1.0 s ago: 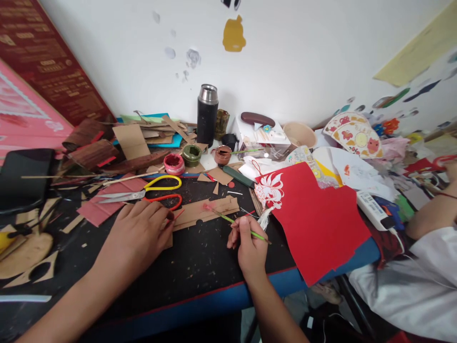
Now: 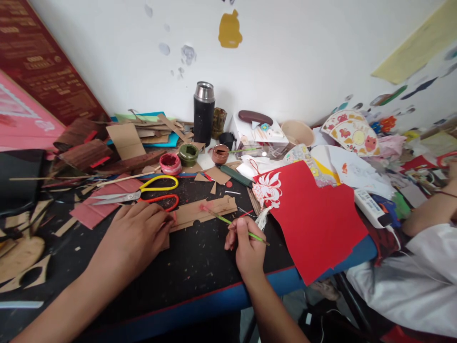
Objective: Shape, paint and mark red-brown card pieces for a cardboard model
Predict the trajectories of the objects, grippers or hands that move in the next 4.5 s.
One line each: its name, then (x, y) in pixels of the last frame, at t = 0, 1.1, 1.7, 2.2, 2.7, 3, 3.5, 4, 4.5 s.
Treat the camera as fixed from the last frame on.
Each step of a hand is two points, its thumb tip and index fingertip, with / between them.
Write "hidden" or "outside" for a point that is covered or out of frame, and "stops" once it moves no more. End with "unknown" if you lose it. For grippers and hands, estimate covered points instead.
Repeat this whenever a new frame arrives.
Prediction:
green paintbrush: (239, 228) (202, 159) (200, 155) (194, 157) stops
left hand: (170, 219)/(167, 225) (144, 200)/(149, 204) (142, 195)/(145, 201) (142, 190)/(140, 194) (138, 191)/(139, 196) (135, 190)/(134, 203) (131, 191)/(137, 200) (170, 214)/(167, 210) (175, 222)/(171, 215)
right hand: (240, 216)/(229, 230) (177, 138)/(181, 160) (172, 141)/(183, 150) (196, 151)/(197, 163) (206, 161)/(205, 181) (210, 165)/(209, 183) (197, 174)/(197, 189) (190, 179)/(192, 192) (187, 180)/(190, 192)

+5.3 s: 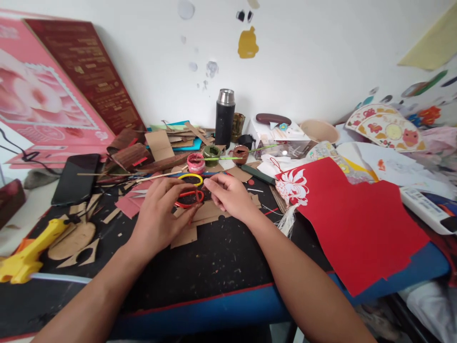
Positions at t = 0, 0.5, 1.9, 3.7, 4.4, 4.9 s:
left hand: (198, 200)/(197, 189) (197, 200)/(199, 189) (197, 202)/(198, 202) unknown
right hand: (202, 179)/(206, 190) (198, 188)/(199, 191) (205, 179)/(205, 184) (206, 179)/(203, 185) (203, 181)/(203, 188) (203, 182)/(202, 188)

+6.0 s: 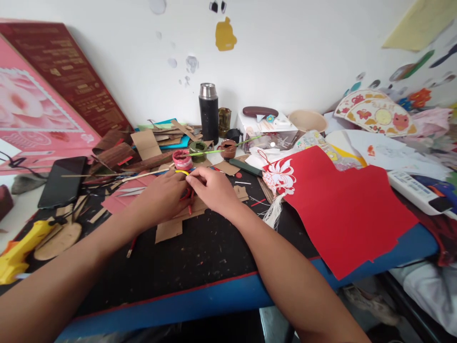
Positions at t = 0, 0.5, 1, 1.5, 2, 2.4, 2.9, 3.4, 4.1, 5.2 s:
left hand: (191, 196)/(192, 191) (195, 198)/(194, 195) (197, 201)/(197, 200) (196, 200)/(196, 196) (189, 196)/(192, 197) (178, 186)/(181, 189) (176, 174)/(174, 180) (172, 176)/(179, 180) (173, 179)/(178, 183) (176, 183)/(176, 193)
right hand: (187, 176)/(185, 181) (186, 177)/(185, 182) (186, 177)/(185, 182) (186, 178)/(185, 182) (186, 178)/(185, 183) (187, 177)/(185, 182) (188, 176)/(187, 179) (193, 174)/(192, 180) (189, 174)/(189, 182) (183, 176)/(186, 192)

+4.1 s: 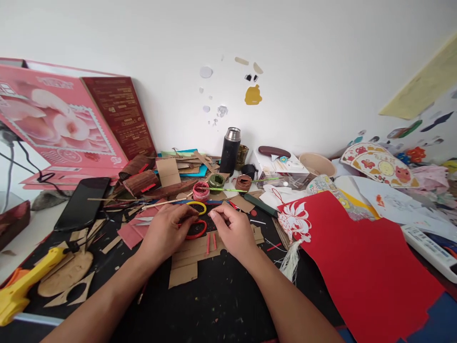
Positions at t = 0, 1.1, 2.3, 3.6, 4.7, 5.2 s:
left hand: (195, 214)/(198, 217) (200, 221)/(198, 231) (200, 226)/(207, 226) (204, 230)/(206, 234) (183, 213)/(182, 208) (212, 259)/(213, 231)
right hand: (212, 212)/(209, 218) (209, 216)/(208, 232) (208, 218)/(210, 240) (212, 218)/(216, 238) (221, 211)/(216, 229) (221, 210)/(216, 227)

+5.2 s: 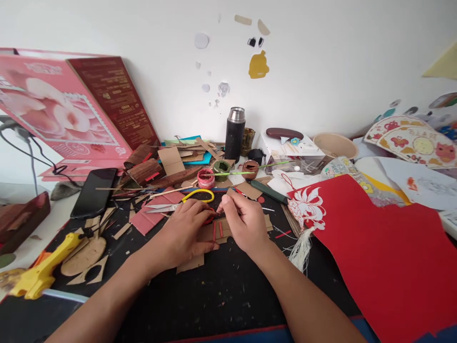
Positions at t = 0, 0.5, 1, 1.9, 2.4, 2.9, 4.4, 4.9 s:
small red painted strip: (214, 232) (214, 230) (186, 174) hidden hidden hidden hidden hidden
left hand: (218, 246)/(218, 218) (216, 242)/(216, 223) (191, 179)/(186, 171) (203, 160)/(198, 152) (202, 156)/(198, 151) (212, 212)/(208, 208) (195, 156)/(194, 152) (198, 157)/(196, 151)
right hand: (224, 197)/(220, 214) (223, 196)/(221, 215) (215, 204)/(223, 224) (209, 209)/(219, 224) (209, 208)/(217, 223) (224, 192)/(221, 209) (204, 215)/(209, 224) (202, 222)/(208, 226)

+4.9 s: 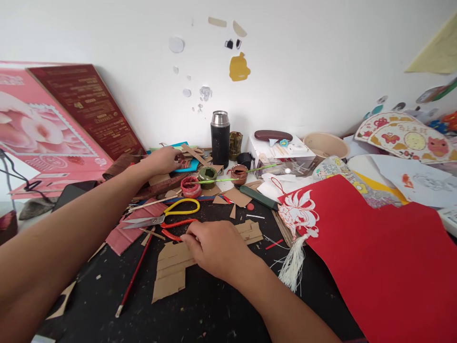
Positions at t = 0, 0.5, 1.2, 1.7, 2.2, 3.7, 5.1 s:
red-brown card sheet: (132, 228) (132, 228) (132, 228) (132, 228) (144, 218) (137, 227) (135, 201)
left hand: (186, 164)/(183, 158) (183, 163)/(185, 160) (180, 156)/(182, 155) unknown
right hand: (183, 237)/(191, 240) (184, 238)/(193, 241) (185, 240)/(193, 242) (184, 240)/(192, 243) (185, 240)/(192, 245) (186, 244)/(193, 248) (180, 244)/(182, 249)

